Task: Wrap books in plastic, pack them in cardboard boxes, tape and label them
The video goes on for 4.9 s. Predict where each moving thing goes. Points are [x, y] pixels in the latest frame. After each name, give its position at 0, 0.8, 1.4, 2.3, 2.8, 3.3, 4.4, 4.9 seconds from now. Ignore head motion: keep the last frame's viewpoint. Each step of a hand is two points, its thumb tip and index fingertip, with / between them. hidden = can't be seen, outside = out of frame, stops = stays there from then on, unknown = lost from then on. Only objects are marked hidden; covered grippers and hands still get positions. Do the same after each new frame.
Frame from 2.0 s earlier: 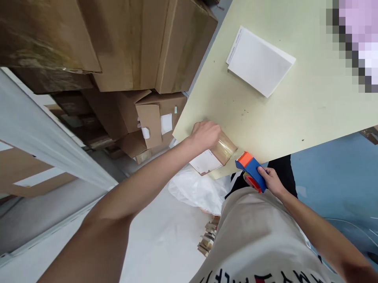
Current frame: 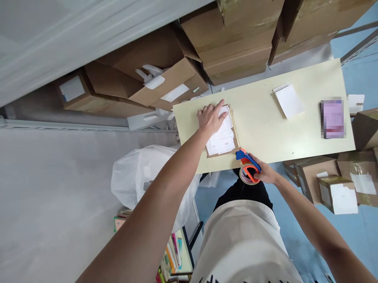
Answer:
blue and orange tape dispenser: hidden [253, 150] [241, 121] [242, 127] [249, 162] [251, 170] hidden outside
small cardboard box: [220, 132] [214, 129] [214, 127] [210, 131] [210, 131] [211, 134] stops
left hand: [223, 113]/[219, 102] [224, 118]/[214, 115] [218, 119]/[213, 101] [222, 132]/[212, 115] [226, 128]/[216, 112] [217, 179]/[209, 160] unknown

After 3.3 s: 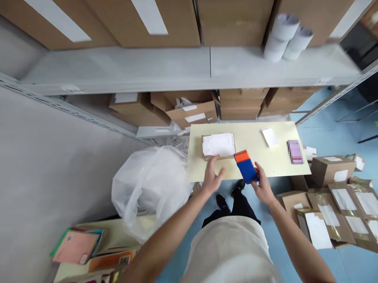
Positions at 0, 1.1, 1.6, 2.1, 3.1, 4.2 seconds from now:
blue and orange tape dispenser: [246, 167] [255, 53] [257, 56] stops
small cardboard box: [219, 145] [219, 145] [219, 145] [218, 145] [226, 155] [225, 155]
left hand: [226, 164]/[222, 154] [251, 52]/[247, 51] [222, 96]/[218, 88] unknown
right hand: [252, 178]/[254, 162] [260, 65]/[261, 61] [257, 112]/[258, 98] [236, 157]/[232, 150] [240, 150]/[241, 152] [275, 144]/[272, 147]

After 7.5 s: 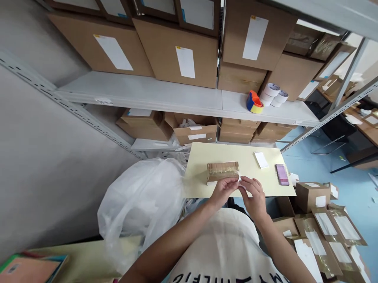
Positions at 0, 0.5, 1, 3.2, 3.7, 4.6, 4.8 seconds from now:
white adhesive label: [239, 180] [238, 183] [236, 171] [241, 168] [229, 164] [225, 173] [225, 174]
left hand: [241, 183]/[241, 184] [238, 187]/[236, 190] [254, 178]/[248, 183] [206, 138]/[204, 135] [220, 165]/[221, 167] [215, 174]/[211, 171] [214, 175]/[211, 172]
right hand: [241, 187]/[238, 184] [238, 190]/[236, 188] [250, 183]/[248, 181] [246, 167]/[246, 172] [236, 169]/[237, 162] [233, 171]/[232, 173] [231, 174]/[230, 174]

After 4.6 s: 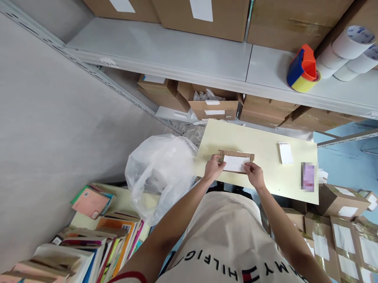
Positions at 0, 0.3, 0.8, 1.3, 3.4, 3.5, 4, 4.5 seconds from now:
small cardboard box: [236, 162] [236, 162] [236, 162] [236, 162] outside outside outside hidden
white adhesive label: [236, 164] [236, 164] [234, 165] [233, 165] outside outside hidden hidden
left hand: [224, 163]/[221, 158] [224, 162]/[221, 158] [227, 166]/[227, 158] [226, 185]/[235, 169] unknown
right hand: [245, 165]/[244, 165] [243, 167]/[242, 165] [241, 168]/[242, 161] [232, 181]/[238, 165] outside outside [333, 252]/[330, 243] [287, 208]/[281, 199]

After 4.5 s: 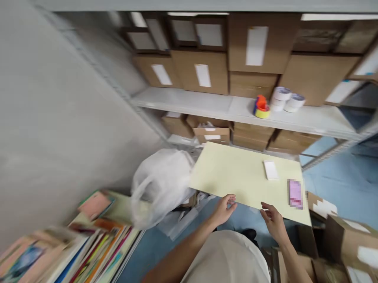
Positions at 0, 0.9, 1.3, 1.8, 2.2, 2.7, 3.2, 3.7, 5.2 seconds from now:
small pink book with landscape cover: hidden [10, 276] [10, 276] [15, 278] [46, 268] [160, 205] [216, 173] [225, 167] [205, 150]
left hand: [237, 204]/[237, 198] [141, 227]/[140, 225] [52, 277]/[34, 281] outside/[36, 281] outside [156, 217]/[163, 219] [207, 181]/[209, 185] [213, 173]/[215, 176] [202, 160]/[206, 155]
right hand: [262, 209]/[260, 204] [167, 201]/[167, 198] [85, 245]/[78, 243] [46, 276]/[54, 259] [59, 263]/[78, 243] [170, 205]/[179, 198] [228, 164]/[231, 168] [234, 161]/[235, 153] [221, 149]/[223, 150]

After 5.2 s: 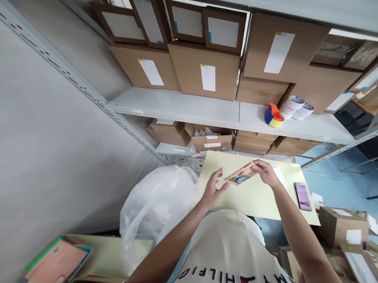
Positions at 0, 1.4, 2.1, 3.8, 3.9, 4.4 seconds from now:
blue and orange tape dispenser: [273, 116] hidden hidden [275, 115] [279, 114] [271, 176]
small pink book with landscape cover: [242, 174] [222, 180] [214, 165] [219, 157] stops
left hand: [228, 181]/[227, 173] [218, 189]/[217, 186] [211, 173]/[209, 169] unknown
right hand: [250, 167]/[249, 167] [228, 185]/[227, 179] [216, 172]/[218, 168] [278, 116]/[277, 114] [281, 122]/[282, 118] [275, 184]/[277, 180]

